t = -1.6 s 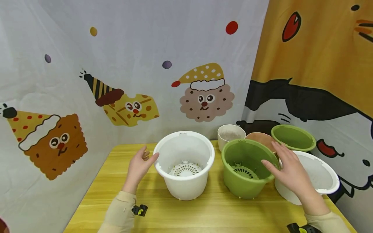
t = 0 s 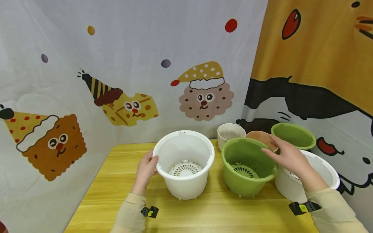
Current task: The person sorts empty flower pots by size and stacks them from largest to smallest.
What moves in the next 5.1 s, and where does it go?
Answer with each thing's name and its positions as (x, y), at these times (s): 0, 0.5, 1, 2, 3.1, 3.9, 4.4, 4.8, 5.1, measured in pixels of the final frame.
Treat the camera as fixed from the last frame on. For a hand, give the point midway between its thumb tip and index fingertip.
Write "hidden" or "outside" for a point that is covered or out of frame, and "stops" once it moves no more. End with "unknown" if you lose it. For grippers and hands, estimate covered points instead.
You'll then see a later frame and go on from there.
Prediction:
large green flower pot: (248, 166) (248, 166) (248, 166) (249, 166) (248, 167) (252, 163) (252, 156) (254, 146) (254, 136)
right hand: (268, 142) (267, 140) (265, 141) (265, 147) (267, 149) (273, 146) (274, 140) (279, 132) (283, 124)

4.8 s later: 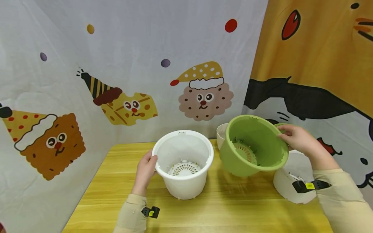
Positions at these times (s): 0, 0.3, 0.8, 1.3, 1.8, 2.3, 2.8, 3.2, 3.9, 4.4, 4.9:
large green flower pot: (253, 146) (253, 137) (253, 126) (243, 119) (231, 117) (220, 118) (209, 123) (201, 128) (194, 138) (189, 143) (187, 147)
right hand: (278, 132) (282, 125) (284, 117) (273, 109) (261, 107) (249, 106) (237, 109) (227, 112) (216, 120) (211, 125) (208, 128)

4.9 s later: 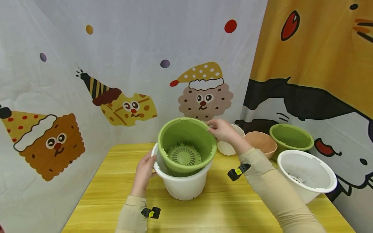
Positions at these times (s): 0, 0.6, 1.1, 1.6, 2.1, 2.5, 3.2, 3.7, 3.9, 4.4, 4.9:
large green flower pot: (186, 148) (184, 150) (183, 153) (183, 155) (183, 156) (183, 156) (182, 156) (182, 157) stops
right hand: (207, 128) (204, 130) (202, 133) (202, 135) (202, 136) (202, 137) (201, 137) (200, 136) (201, 136) (201, 135) (204, 134)

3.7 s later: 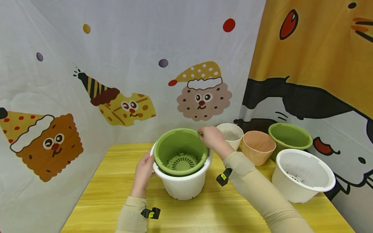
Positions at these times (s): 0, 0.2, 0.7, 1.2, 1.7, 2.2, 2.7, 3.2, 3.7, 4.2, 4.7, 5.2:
right hand: (199, 136) (199, 136) (200, 135) (203, 134) (207, 133) (219, 136) (232, 138) (251, 145) (269, 154) (281, 161) (284, 167) (285, 172)

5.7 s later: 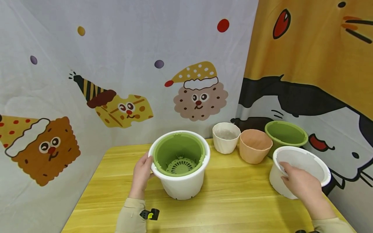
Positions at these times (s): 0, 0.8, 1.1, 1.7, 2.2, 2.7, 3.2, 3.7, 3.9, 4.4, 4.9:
medium white flower pot: (299, 172) (299, 172) (300, 172) (299, 173) (297, 164) (295, 153) (284, 140) (269, 134) (262, 133) (249, 129) (236, 123)
right hand: (284, 173) (286, 172) (288, 172) (289, 172) (290, 167) (290, 158) (282, 146) (269, 141) (263, 139) (252, 136) (240, 130)

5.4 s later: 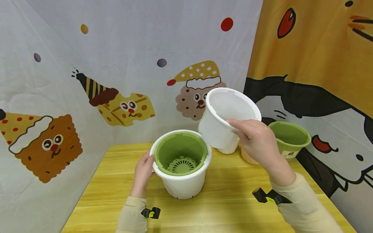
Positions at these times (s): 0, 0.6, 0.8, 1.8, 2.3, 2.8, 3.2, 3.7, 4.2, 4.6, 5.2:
medium white flower pot: (228, 118) (212, 121) (208, 122) (189, 134) (185, 141) (183, 146) (182, 150) (182, 152) stops
right hand: (232, 127) (216, 130) (212, 131) (193, 144) (188, 151) (185, 156) (183, 158) (181, 161) stops

